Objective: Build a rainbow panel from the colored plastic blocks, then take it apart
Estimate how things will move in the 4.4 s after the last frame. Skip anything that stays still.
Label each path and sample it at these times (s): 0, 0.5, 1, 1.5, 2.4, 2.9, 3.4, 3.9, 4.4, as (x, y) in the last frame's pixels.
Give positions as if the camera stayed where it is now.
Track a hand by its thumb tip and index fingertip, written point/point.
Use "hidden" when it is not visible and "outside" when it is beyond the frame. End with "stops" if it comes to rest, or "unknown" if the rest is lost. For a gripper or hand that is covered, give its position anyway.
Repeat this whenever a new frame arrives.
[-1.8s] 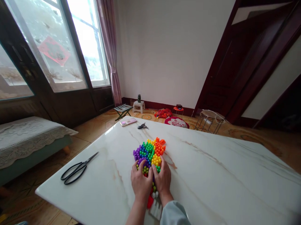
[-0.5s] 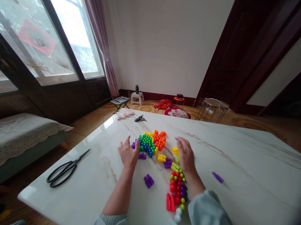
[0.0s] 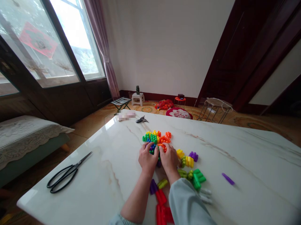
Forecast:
bunch of colored plastic blocks: (157, 144) (167, 151) (174, 172) (165, 165) (182, 195) (181, 187) (178, 181) (176, 176) (179, 188)
left hand: (157, 147)/(155, 144) (168, 148)/(169, 147) (162, 142)/(163, 137) (161, 133)/(161, 131) (176, 165)/(174, 152) outside/(177, 205) (175, 182)/(179, 165) (179, 178)/(179, 154) (176, 190)/(173, 162)
right hand: (162, 146)/(163, 144) (172, 147)/(171, 146) (178, 148)/(176, 146) (161, 134)/(160, 131) (188, 165)/(186, 154) outside/(183, 204) (188, 180)/(184, 172) (186, 163)/(186, 150) (190, 178)/(193, 158)

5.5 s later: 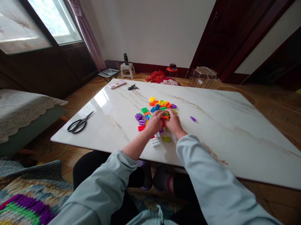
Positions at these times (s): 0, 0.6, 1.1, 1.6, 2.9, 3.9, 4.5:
single purple peg block: (193, 119) (193, 119) (193, 119) (192, 118) hidden hidden (169, 121)
green plastic block: hidden hidden (184, 121) (184, 121) (174, 119) (175, 122) (173, 123)
white plastic block: (155, 142) (162, 144) (163, 141) (164, 139) (154, 133) (154, 135) (151, 134)
left hand: (161, 121)/(166, 113) (157, 144)/(154, 126) (161, 126)/(164, 119) (147, 120)/(140, 113) (153, 133)/(150, 119) (153, 132)/(149, 119) unknown
right hand: (165, 118)/(164, 111) (166, 137)/(170, 126) (167, 124)/(162, 119) (188, 115)/(193, 113) (175, 108)/(175, 105) (158, 115)/(157, 111) (170, 123)/(166, 116)

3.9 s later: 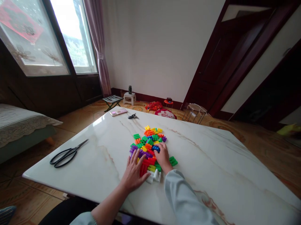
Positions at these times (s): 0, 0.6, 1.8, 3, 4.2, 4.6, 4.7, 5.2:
green plastic block: (173, 161) (171, 161) (176, 164) (169, 149) (172, 169) (166, 152) (167, 146) (169, 145)
right hand: (156, 150)/(155, 145) (167, 161)/(164, 152) (174, 160)/(173, 160) (169, 150)/(167, 147) (173, 172)/(170, 168) (170, 155)/(167, 152) (171, 149)/(168, 146) (171, 145)/(168, 140)

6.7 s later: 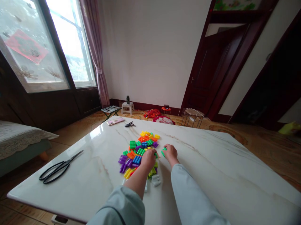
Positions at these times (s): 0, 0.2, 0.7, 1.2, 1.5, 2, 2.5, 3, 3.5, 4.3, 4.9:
green plastic block: (164, 152) (166, 161) (166, 158) (170, 156) (164, 154) (163, 154) (165, 155) (161, 153) (162, 154) (164, 155) (164, 155)
green plastic block: (157, 155) (161, 149) (161, 153) stops
green plastic block: hidden hidden hidden hidden hidden hidden hidden hidden (154, 145) (168, 145) (173, 157)
left hand: (154, 156)/(157, 153) (159, 151)/(161, 148) (158, 154)/(161, 148) (158, 153)/(161, 150) (159, 153)/(161, 150) (158, 154)/(160, 153) (145, 150)/(147, 147) (144, 153)/(144, 148) (154, 144)/(150, 142) (145, 145)/(145, 144) (135, 150)/(137, 145)
right hand: (164, 151)/(164, 148) (170, 155)/(168, 155) (168, 159)/(167, 157) (171, 157)/(169, 154) (163, 156)/(163, 152) (163, 156)/(162, 154) (169, 158)/(171, 150) (163, 153)/(160, 149) (154, 149)/(155, 146) (170, 146)/(170, 144) (177, 157)/(173, 154)

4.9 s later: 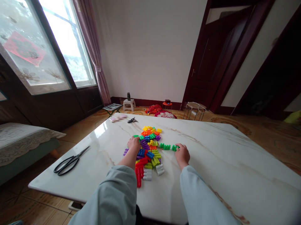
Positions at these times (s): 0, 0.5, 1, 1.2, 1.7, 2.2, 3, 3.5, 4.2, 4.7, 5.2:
green plastic block: (175, 148) (170, 148) (166, 143) (166, 143) (169, 146) (166, 144) (170, 145) (169, 146) (167, 139) (176, 146) (173, 147)
green plastic block: hidden hidden hidden hidden (144, 135) (159, 144) (162, 143) (164, 144) (166, 144) (167, 145) (165, 143)
left hand: (139, 144)/(140, 139) (137, 144)/(140, 141) (138, 145)/(140, 140) (138, 143)/(139, 140) (143, 137)/(145, 133) (158, 146)/(160, 142) (160, 147)/(160, 143) (161, 148)/(162, 144) (165, 141)/(164, 138) (163, 149)/(167, 143) (161, 148)/(162, 145)
right hand: (179, 149)/(176, 146) (168, 149)/(167, 143) (167, 145)/(167, 142) (171, 147)/(170, 141) (170, 149)/(170, 146) (166, 147)/(166, 139) (172, 148)/(172, 144) (173, 148)/(172, 145) (166, 141)/(166, 139) (178, 148)/(177, 145) (173, 149)/(172, 146)

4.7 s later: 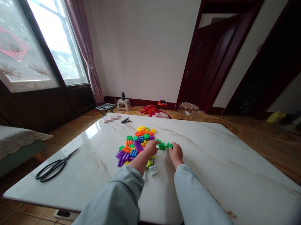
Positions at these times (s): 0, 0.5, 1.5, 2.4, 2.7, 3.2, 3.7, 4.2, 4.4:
green plastic block: (169, 146) (166, 147) (165, 145) (158, 145) stops
left hand: (157, 149)/(160, 143) (154, 148)/(155, 145) (154, 147)/(155, 140) (145, 142)/(149, 141) (145, 143)/(149, 142) (147, 146)/(151, 144) (148, 149)/(152, 147) (151, 154)/(155, 152) (150, 153)/(154, 150)
right hand: (171, 148)/(170, 145) (167, 149)/(166, 146) (169, 149)/(167, 144) (155, 141)/(159, 138) (155, 140)/(157, 136) (170, 144)/(170, 142) (159, 149)/(158, 147) stops

